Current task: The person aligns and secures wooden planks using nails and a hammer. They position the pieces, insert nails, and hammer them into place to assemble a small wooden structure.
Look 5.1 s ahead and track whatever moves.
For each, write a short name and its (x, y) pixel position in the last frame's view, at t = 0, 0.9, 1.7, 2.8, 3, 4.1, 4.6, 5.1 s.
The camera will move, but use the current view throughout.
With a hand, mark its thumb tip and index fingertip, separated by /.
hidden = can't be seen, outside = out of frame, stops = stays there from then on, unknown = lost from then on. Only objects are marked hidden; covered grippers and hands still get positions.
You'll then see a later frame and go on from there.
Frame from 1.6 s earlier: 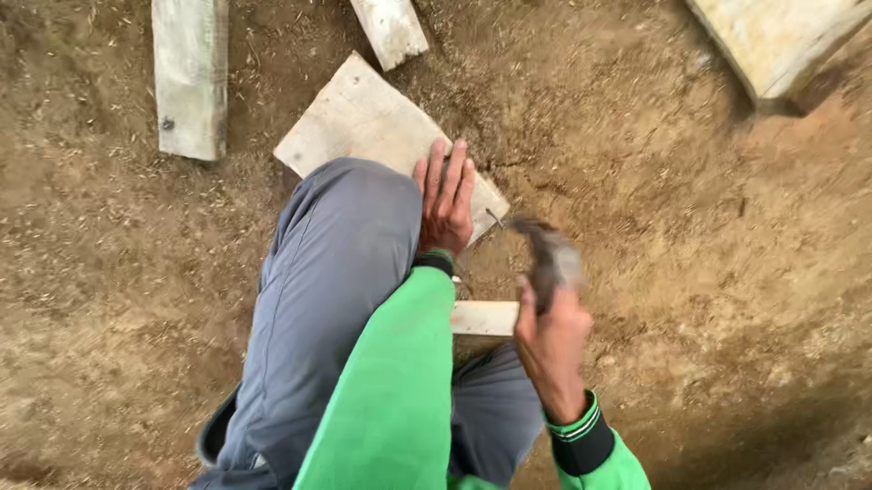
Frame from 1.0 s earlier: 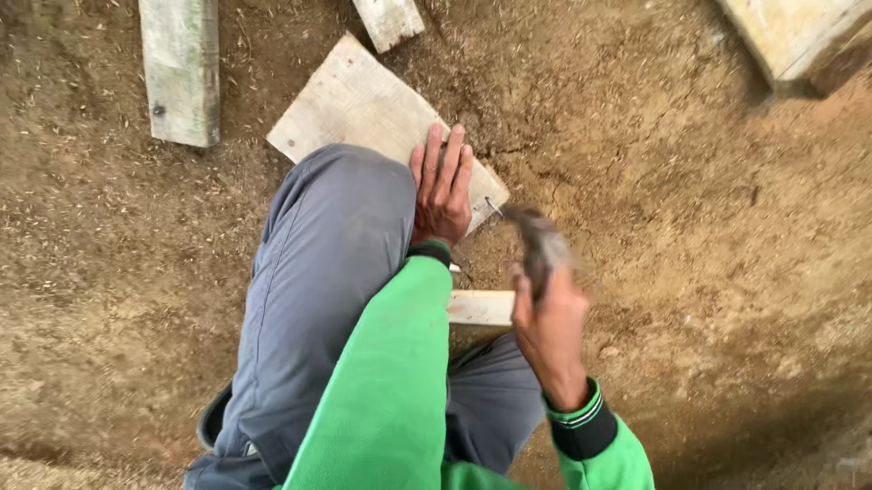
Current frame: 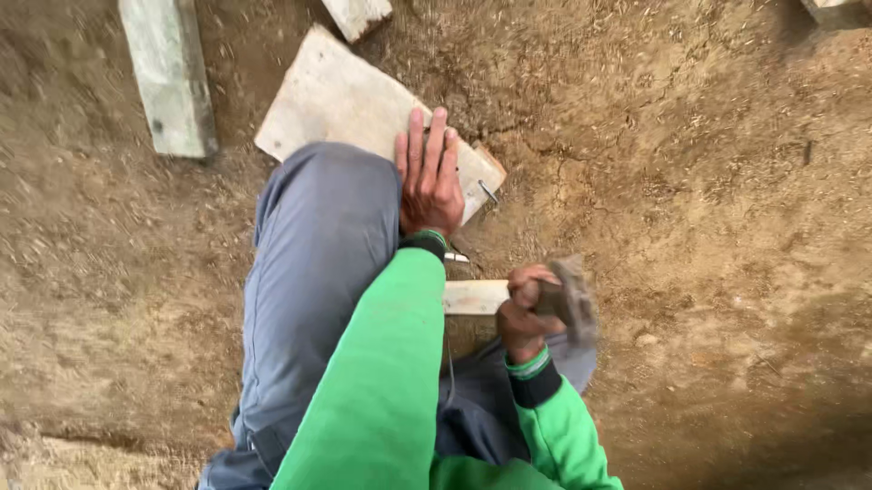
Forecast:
claw hammer with wooden handle: (563, 299) (597, 279) (544, 233) (516, 212) (608, 259) (602, 257) (516, 198) (507, 239)
left hand: (439, 164)/(445, 133) (427, 151)/(432, 106) (421, 139)/(430, 97) (431, 126)/(438, 92) (427, 124)/(437, 90) (428, 111)/(441, 88) (431, 110)/(445, 79) (405, 118)/(414, 85)
right hand: (503, 268)/(510, 269) (576, 277)/(554, 264) (532, 229)/(516, 235) (499, 213)/(484, 230) (531, 228)/(505, 240) (564, 243)/(537, 239) (504, 219)/(477, 229) (474, 237)/(471, 242)

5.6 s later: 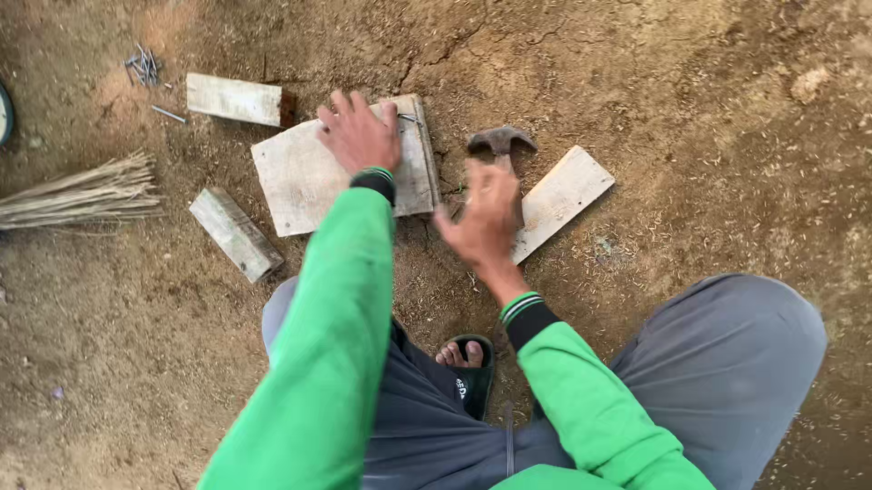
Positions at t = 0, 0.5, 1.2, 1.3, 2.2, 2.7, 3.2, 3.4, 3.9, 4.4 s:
claw hammer with wooden handle: (504, 166) (520, 149) stops
wide wooden board assembly: (343, 166) (341, 177) (325, 196) (323, 199) (334, 220) stops
small metal nail: hidden hidden hidden hidden hidden hidden (136, 30) (135, 9) (372, 116) (434, 144)
left hand: (392, 103)/(361, 104) (384, 120)/(357, 97) (321, 118)/(294, 115) (319, 129)/(277, 119) (370, 165)/(305, 132) (351, 157)/(292, 137) (353, 155)/(290, 135) (349, 158)/(282, 139) (342, 149)/(270, 134) (424, 225)/(359, 145)
right hand: (440, 205)/(472, 161) (403, 218)/(432, 151) (414, 190)/(397, 133) (417, 189)/(398, 136) (124, 39)/(120, 15) outside/(143, 0) (139, 21)/(141, 12) (133, 6)/(135, 5) (370, 111)/(366, 110) (438, 147)/(434, 143)

